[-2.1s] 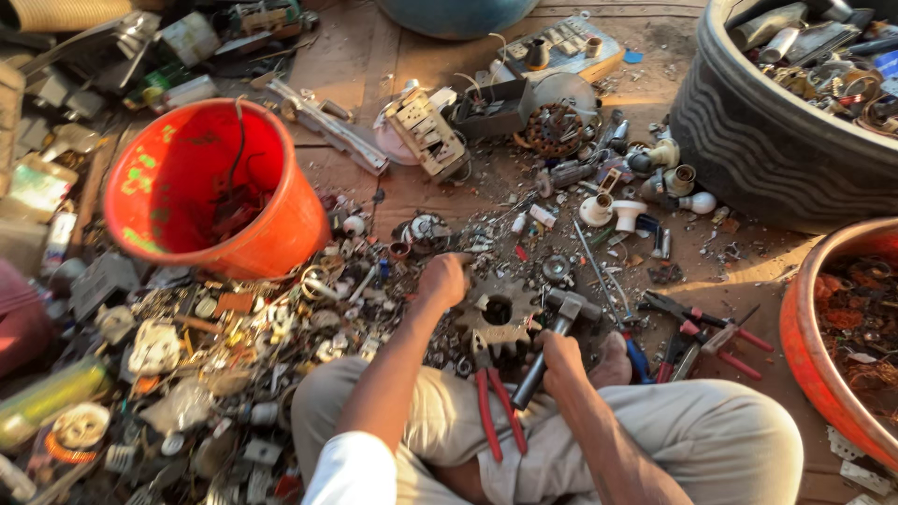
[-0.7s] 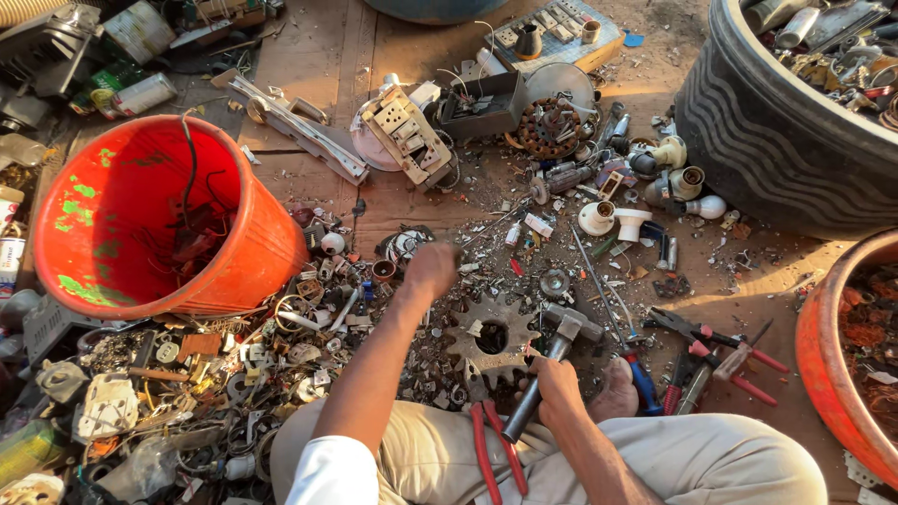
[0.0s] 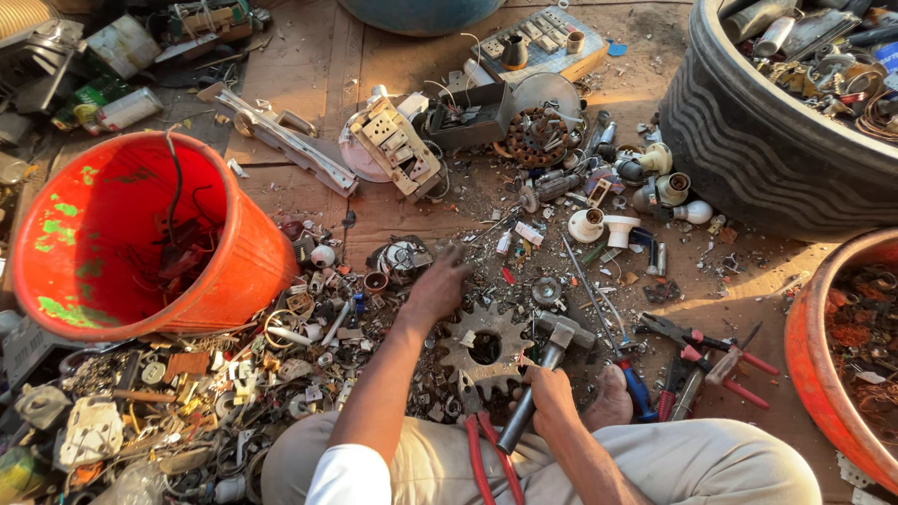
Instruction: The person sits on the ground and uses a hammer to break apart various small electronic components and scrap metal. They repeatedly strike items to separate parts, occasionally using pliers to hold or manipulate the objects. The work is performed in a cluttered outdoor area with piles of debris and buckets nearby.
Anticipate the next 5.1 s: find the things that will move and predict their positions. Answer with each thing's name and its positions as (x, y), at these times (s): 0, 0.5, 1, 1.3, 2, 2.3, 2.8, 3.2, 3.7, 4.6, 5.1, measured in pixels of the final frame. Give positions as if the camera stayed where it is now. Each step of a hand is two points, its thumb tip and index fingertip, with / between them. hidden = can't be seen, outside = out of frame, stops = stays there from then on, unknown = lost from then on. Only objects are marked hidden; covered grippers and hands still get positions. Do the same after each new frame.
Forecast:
metal-handled hammer: (544, 368) (545, 373) (538, 370) (538, 368) (535, 365) (545, 357) (541, 374) (494, 373) (488, 382) (491, 378) (488, 375)
small dark metal component: hidden hidden hidden hidden hidden (406, 336) (450, 340) stops
left hand: (469, 277)/(478, 262) (383, 343)/(382, 342) (415, 361)/(441, 339) (373, 348)/(368, 349) (407, 361)/(403, 359) (414, 338)/(408, 338) (449, 339)/(453, 338) (440, 340)/(444, 329) stops
right hand: (527, 374)/(533, 373) (528, 373)/(528, 373) (524, 371)/(526, 368) (525, 361)/(521, 358) (521, 357)/(519, 356) (538, 339)/(535, 345) (525, 387)/(533, 358) (502, 408)/(509, 366) (497, 410)/(506, 367) (501, 405)/(507, 362) (498, 405)/(507, 360)

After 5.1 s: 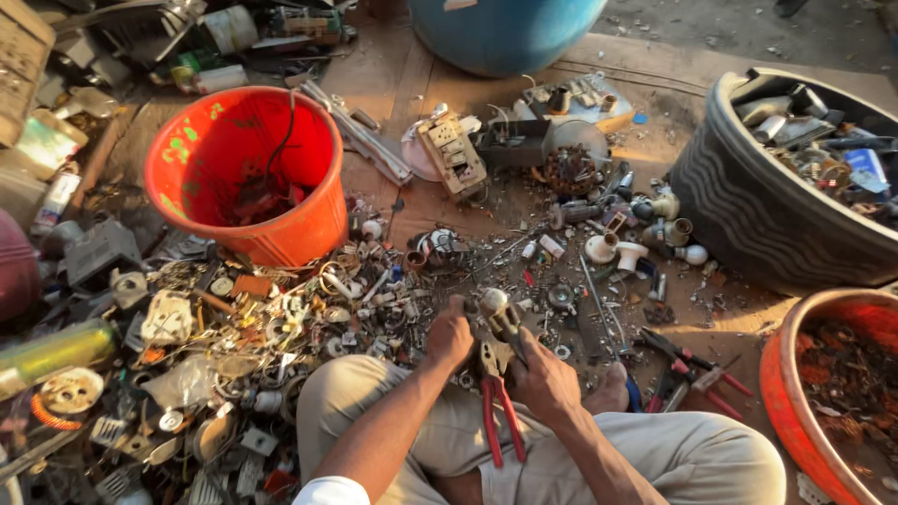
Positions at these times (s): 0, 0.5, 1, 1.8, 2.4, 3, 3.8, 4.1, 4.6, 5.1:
metal-handled hammer: (508, 330) (533, 354) (532, 363) stops
red-handled pliers: (498, 404) (498, 404) (498, 404) (498, 404) (498, 404) (498, 404) (498, 404) (498, 404) (496, 374) (490, 401)
small dark metal component: (470, 309) (470, 303) (507, 336) (509, 339) (471, 313) (526, 336) (475, 302) (462, 298) (463, 302) (451, 293)
left hand: (463, 314)/(463, 300) (471, 302)/(470, 293) (502, 330)/(508, 321) (504, 334)/(509, 330) (479, 311)/(477, 302) (523, 340)/(530, 335) (480, 299)/(474, 289) (474, 290)/(468, 290) (474, 287)/(467, 290) (454, 281)/(447, 283)
right hand: (511, 359)/(523, 322) (523, 361)/(527, 359) (517, 334)/(509, 336) (518, 344)/(511, 339) (571, 351)/(576, 350) (531, 343)/(536, 330) (588, 329)/(583, 321) (564, 328)/(566, 324) (484, 417)/(505, 409) (509, 427)/(494, 403)

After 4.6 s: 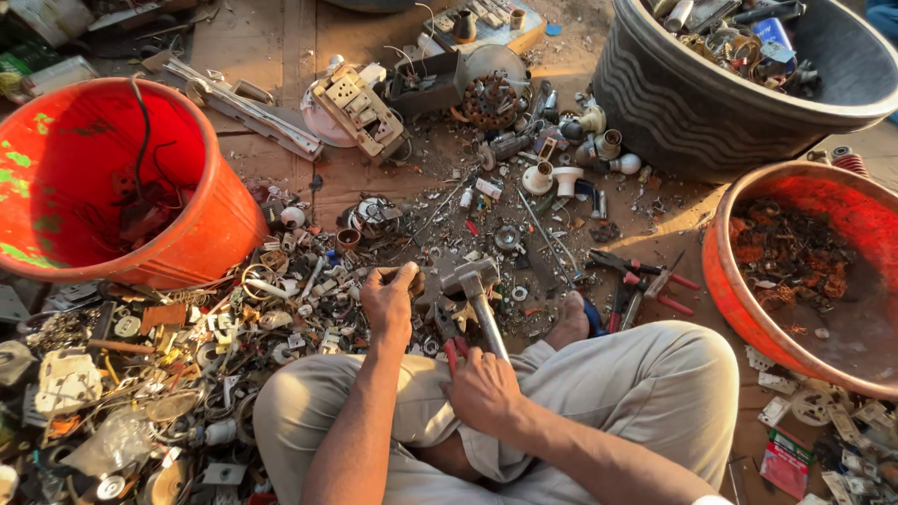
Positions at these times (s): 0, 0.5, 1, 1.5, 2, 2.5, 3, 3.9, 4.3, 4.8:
red-handled pliers: (453, 345) (449, 377) (435, 332) (439, 324) (440, 323) (438, 336) (447, 318) (518, 275) (557, 277) (526, 268)
small dark metal component: (404, 281) (388, 274) (401, 290) (410, 292) (420, 289) (413, 294) (413, 282) (493, 237) (537, 213) (449, 190)
left hand: (411, 262)/(406, 267) (389, 261)/(382, 264) (395, 267)/(398, 273) (399, 268)/(403, 272) (394, 270)/(419, 271) (388, 273)/(421, 279) (391, 263)/(428, 266) (706, 185)/(706, 200) (526, 193)/(536, 211) (457, 195)/(449, 187)
right hand: (451, 390)/(471, 375) (475, 398)/(456, 376) (455, 377)/(436, 351) (441, 364)/(445, 353) (447, 365)/(450, 354) (449, 376)/(438, 360) (454, 367)/(454, 337) (523, 307)/(521, 299) (526, 308)/(524, 296) (531, 299)/(535, 291)

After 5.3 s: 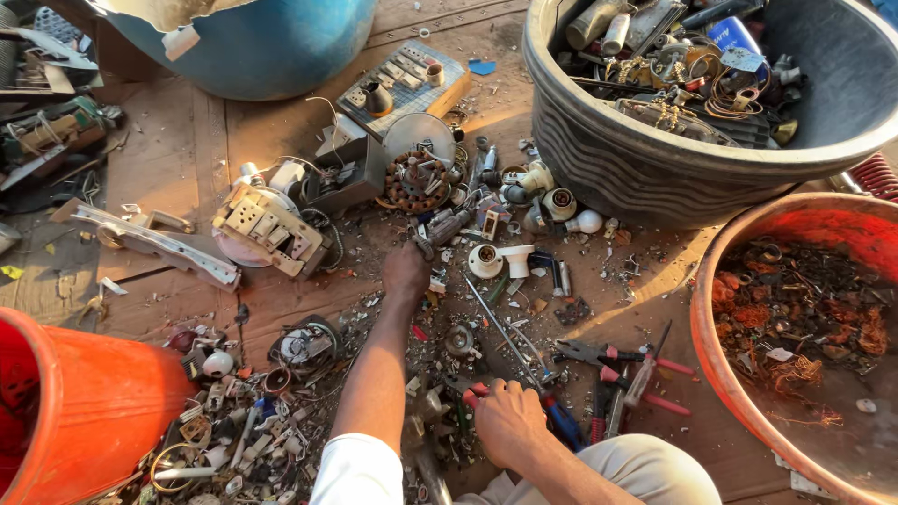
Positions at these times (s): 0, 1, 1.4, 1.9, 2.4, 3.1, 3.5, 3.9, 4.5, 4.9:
metal-handled hammer: (428, 470) (428, 470) (428, 470) (428, 470) (428, 470) (441, 469) (450, 474) (442, 466) (410, 456) (449, 425)
red-handled pliers: (474, 394) (475, 404) (471, 402) (466, 403) (469, 402) (504, 397) stops
grey cylindrical motor part: (442, 230) (235, 301) (264, 282) (284, 281) stops
small white rectangular switch: (436, 285) (436, 285) (436, 285) (422, 290) (406, 313) (332, 444) (342, 462) (360, 454) (361, 446) (348, 445)
left hand: (425, 257)/(415, 255) (244, 304)/(243, 304) (320, 295)/(316, 291) (411, 291)/(420, 279) (406, 312)/(407, 292) (333, 418)/(349, 392) (358, 444)/(359, 423) (369, 439)/(370, 423) (373, 444)/(372, 444) (364, 440)/(358, 444)
right hand: (494, 429)/(494, 420) (495, 430)/(499, 420) (494, 432)/(495, 424) (487, 433)/(490, 424) (492, 430)/(492, 418) (450, 467)/(468, 451) (431, 459)/(434, 465) (421, 481)/(435, 462) outside/(401, 469) (422, 474)/(424, 455)

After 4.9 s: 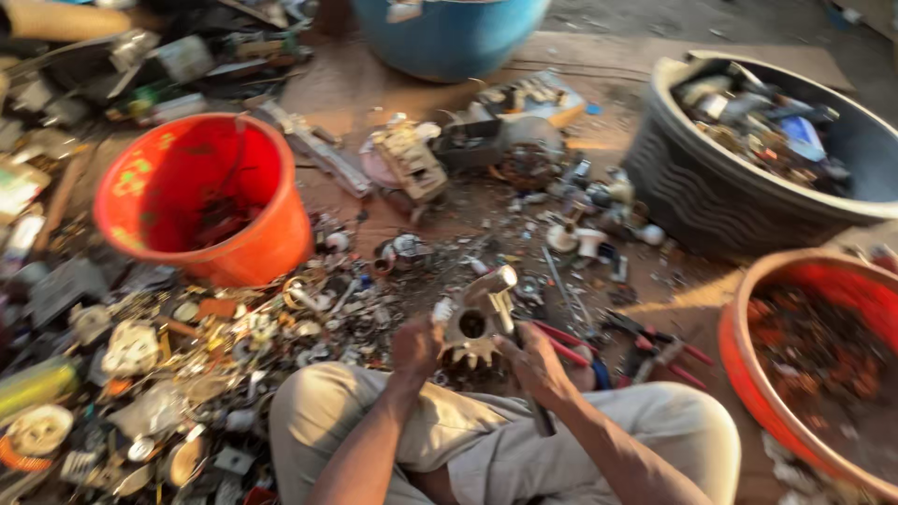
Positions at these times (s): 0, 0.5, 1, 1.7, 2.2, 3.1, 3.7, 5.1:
metal-handled hammer: (511, 334) (493, 369) (481, 374) (481, 374) (481, 374) (499, 360) (481, 325) (484, 324)
small white rectangular switch: (443, 310) (494, 324) (887, 483) hidden hidden hidden hidden hidden
small white light bulb: (650, 234) (650, 234) (650, 234) (650, 234) (632, 252) (440, 314) stops
left hand: (439, 327)/(433, 330) (487, 337)/(479, 327) (515, 333)/(512, 311) (437, 295)/(428, 278) (443, 292)/(436, 274) (444, 323)/(437, 305) stops
right hand: (497, 342)/(498, 335) (503, 350)/(505, 336) outside/(897, 457) (630, 248)/(630, 240) (634, 238)/(644, 241) (488, 343)/(483, 360) (475, 345)/(487, 330) (479, 348)/(492, 333)

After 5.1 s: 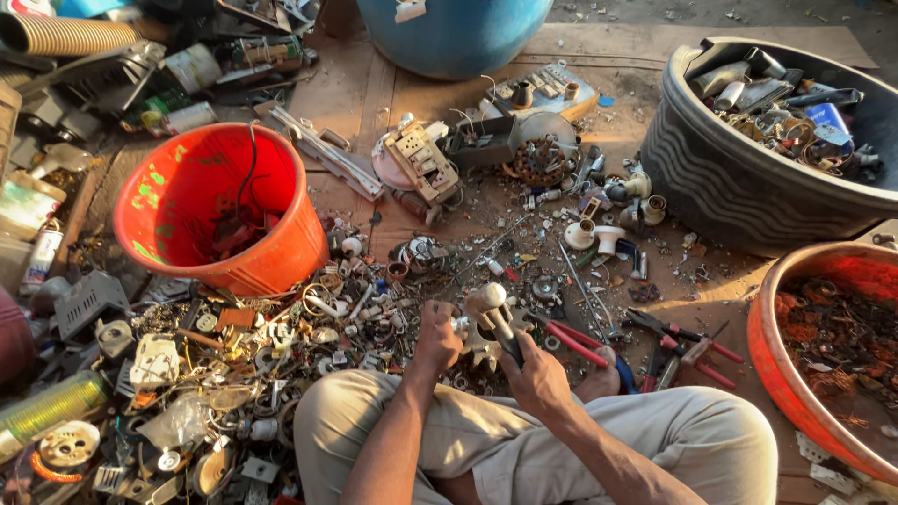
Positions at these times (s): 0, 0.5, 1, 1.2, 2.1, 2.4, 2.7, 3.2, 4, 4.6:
metal-handled hammer: (504, 330) (488, 343) (487, 334) (486, 337) (519, 346) (519, 346) (519, 347) (509, 332) (515, 336) (498, 335)
small white light bulb: (459, 324) (453, 323) (452, 324) (453, 326) (286, 277) (407, 289) (453, 310) (458, 327) stops
left hand: (462, 334)/(455, 317) (463, 333)/(454, 314) (461, 334)/(456, 310) (458, 330)/(456, 307) (304, 271)/(280, 273) (419, 294)/(403, 284) (447, 312)/(453, 306) (458, 327)/(451, 289) (466, 328)/(467, 307) (465, 329)/(464, 305)

